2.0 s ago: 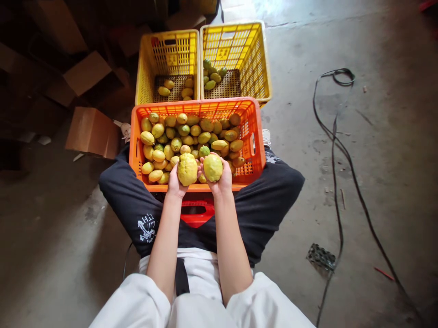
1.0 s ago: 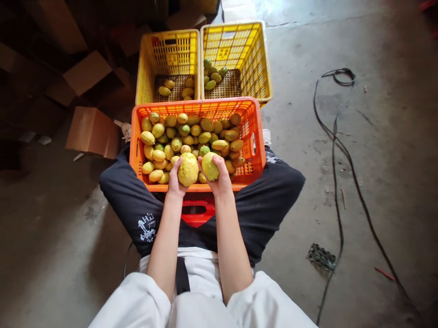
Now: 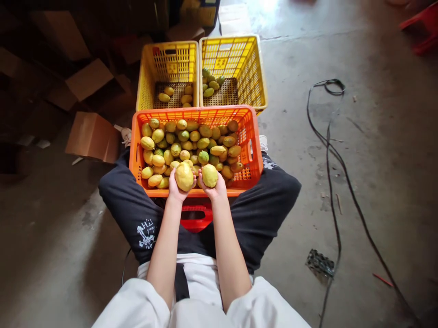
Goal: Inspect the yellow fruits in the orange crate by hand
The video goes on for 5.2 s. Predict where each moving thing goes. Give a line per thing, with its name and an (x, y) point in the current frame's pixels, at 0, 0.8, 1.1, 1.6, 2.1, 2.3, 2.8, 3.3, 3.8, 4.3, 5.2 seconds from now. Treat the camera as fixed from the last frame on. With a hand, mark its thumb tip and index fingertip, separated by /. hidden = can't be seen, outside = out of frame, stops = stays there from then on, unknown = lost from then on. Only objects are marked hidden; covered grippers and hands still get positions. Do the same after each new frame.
ridged yellow fruit: (184, 177) (175, 184) (177, 179) (171, 106) (169, 80) stops
greenish-yellow fruit: (209, 176) (213, 91) (227, 75) stops
left hand: (175, 168)/(189, 165) (171, 174)/(179, 173) (174, 171)/(181, 168) (166, 102)/(172, 99) (166, 155)/(164, 147) (158, 171)/(163, 160) (162, 177)/(161, 169) (170, 183)/(167, 177) (176, 184)/(169, 180) (179, 173)/(177, 172) (154, 157)/(144, 154)
right hand: (211, 170)/(207, 166) (207, 146)/(209, 151) (198, 183)/(197, 189) (197, 183)/(198, 187) (199, 184)/(198, 188) (200, 184)/(198, 188) (199, 183)/(198, 186) (182, 175)/(179, 170) (178, 175)/(170, 167) (194, 169)/(193, 170) (215, 159)/(208, 161)

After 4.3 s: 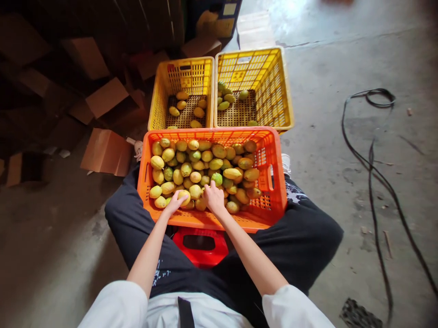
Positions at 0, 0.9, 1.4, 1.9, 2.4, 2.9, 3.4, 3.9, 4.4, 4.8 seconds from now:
smooth round yellow fruit: hidden (223, 196) (218, 199) (220, 196) (222, 192) (224, 218) (221, 214) (234, 209) (242, 191) (248, 188)
large bumpy yellow fruit: (157, 162) (157, 162) (157, 162) (159, 164) (177, 203) (183, 219) (182, 218) (184, 221) (181, 196) (177, 191)
left hand: (188, 194)/(186, 191) (163, 175)/(154, 170) (166, 176)/(153, 166) (167, 181)/(162, 177) (175, 188)/(176, 184) (178, 199)/(189, 198) (178, 199)/(188, 195) (171, 195)/(191, 181) (163, 167)/(185, 158) (169, 170)/(188, 159)
right hand: (205, 191)/(204, 191) (228, 183)/(220, 185) (222, 182)/(214, 183) (226, 180)/(211, 177) (234, 175)/(217, 172) (223, 202)/(217, 203) (224, 202)/(218, 200) (242, 197)/(228, 189) (253, 183)/(234, 169) (258, 178)/(238, 168)

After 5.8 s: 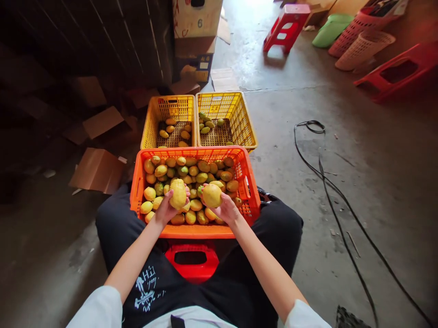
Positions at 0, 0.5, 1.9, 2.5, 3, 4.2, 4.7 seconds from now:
smooth round yellow fruit: (211, 196) (205, 196) stops
left hand: (175, 188)/(183, 182) (176, 190)/(189, 183) (181, 188)/(187, 185) (179, 188)/(189, 183) (183, 191)/(184, 188) stops
right hand: (217, 193)/(203, 181) (211, 191)/(202, 184) (207, 190)/(202, 185) (211, 187)/(204, 182) (206, 191)/(201, 188) stops

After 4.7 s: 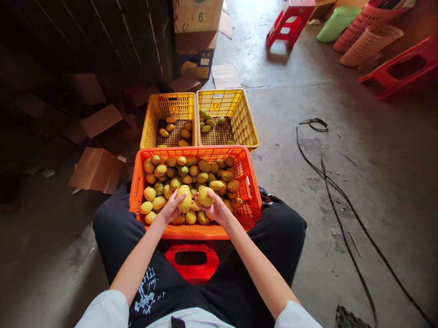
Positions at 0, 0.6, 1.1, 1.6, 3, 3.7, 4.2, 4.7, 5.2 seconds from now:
left hand: (185, 194)/(187, 188) (186, 193)/(188, 190) (182, 189)/(188, 188) (184, 193)/(184, 188) (180, 192)/(181, 188) (188, 194)/(186, 188) (179, 187)/(184, 185) (181, 187)/(185, 186) (186, 189)/(184, 190)
right hand: (205, 192)/(202, 189) (208, 190)/(206, 185) (209, 192)/(204, 186) (210, 192)/(209, 182) (212, 185)/(207, 187) (207, 192)/(204, 189) (208, 192)/(206, 187) (206, 190)/(205, 188) (208, 187)/(207, 189)

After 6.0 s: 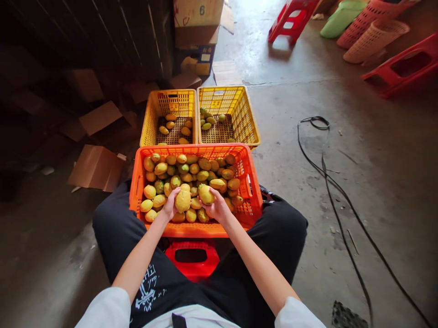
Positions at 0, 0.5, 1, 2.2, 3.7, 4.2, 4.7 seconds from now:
right hand: (206, 188)/(205, 188) (208, 187)/(204, 189) (211, 188)/(207, 185) (211, 188)/(207, 184) (209, 187)/(205, 186) (208, 190)/(205, 189) (208, 191)/(209, 179)

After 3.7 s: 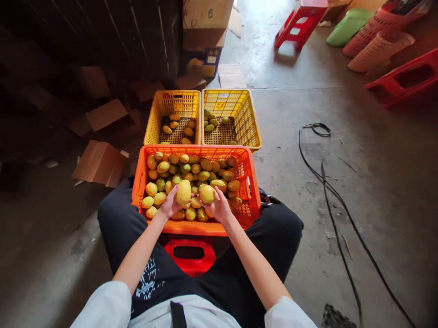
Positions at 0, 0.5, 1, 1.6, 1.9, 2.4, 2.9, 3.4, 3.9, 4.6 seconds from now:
left hand: (180, 183)/(186, 182) (180, 189)/(188, 183) (182, 188)/(182, 186) (178, 186)/(184, 183) (183, 191)/(183, 183) (180, 184)/(185, 182) (181, 186)/(186, 183) (184, 187)/(188, 185) (187, 190)/(182, 189) (188, 193)/(186, 189)
right hand: (210, 187)/(206, 186) (210, 190)/(206, 189) (210, 191)/(211, 179) (212, 189)/(209, 187) (208, 192)/(208, 187) (211, 189)/(205, 186) (211, 188)/(210, 184) (209, 190)/(204, 186) (203, 193)/(201, 191) (207, 192)/(204, 186)

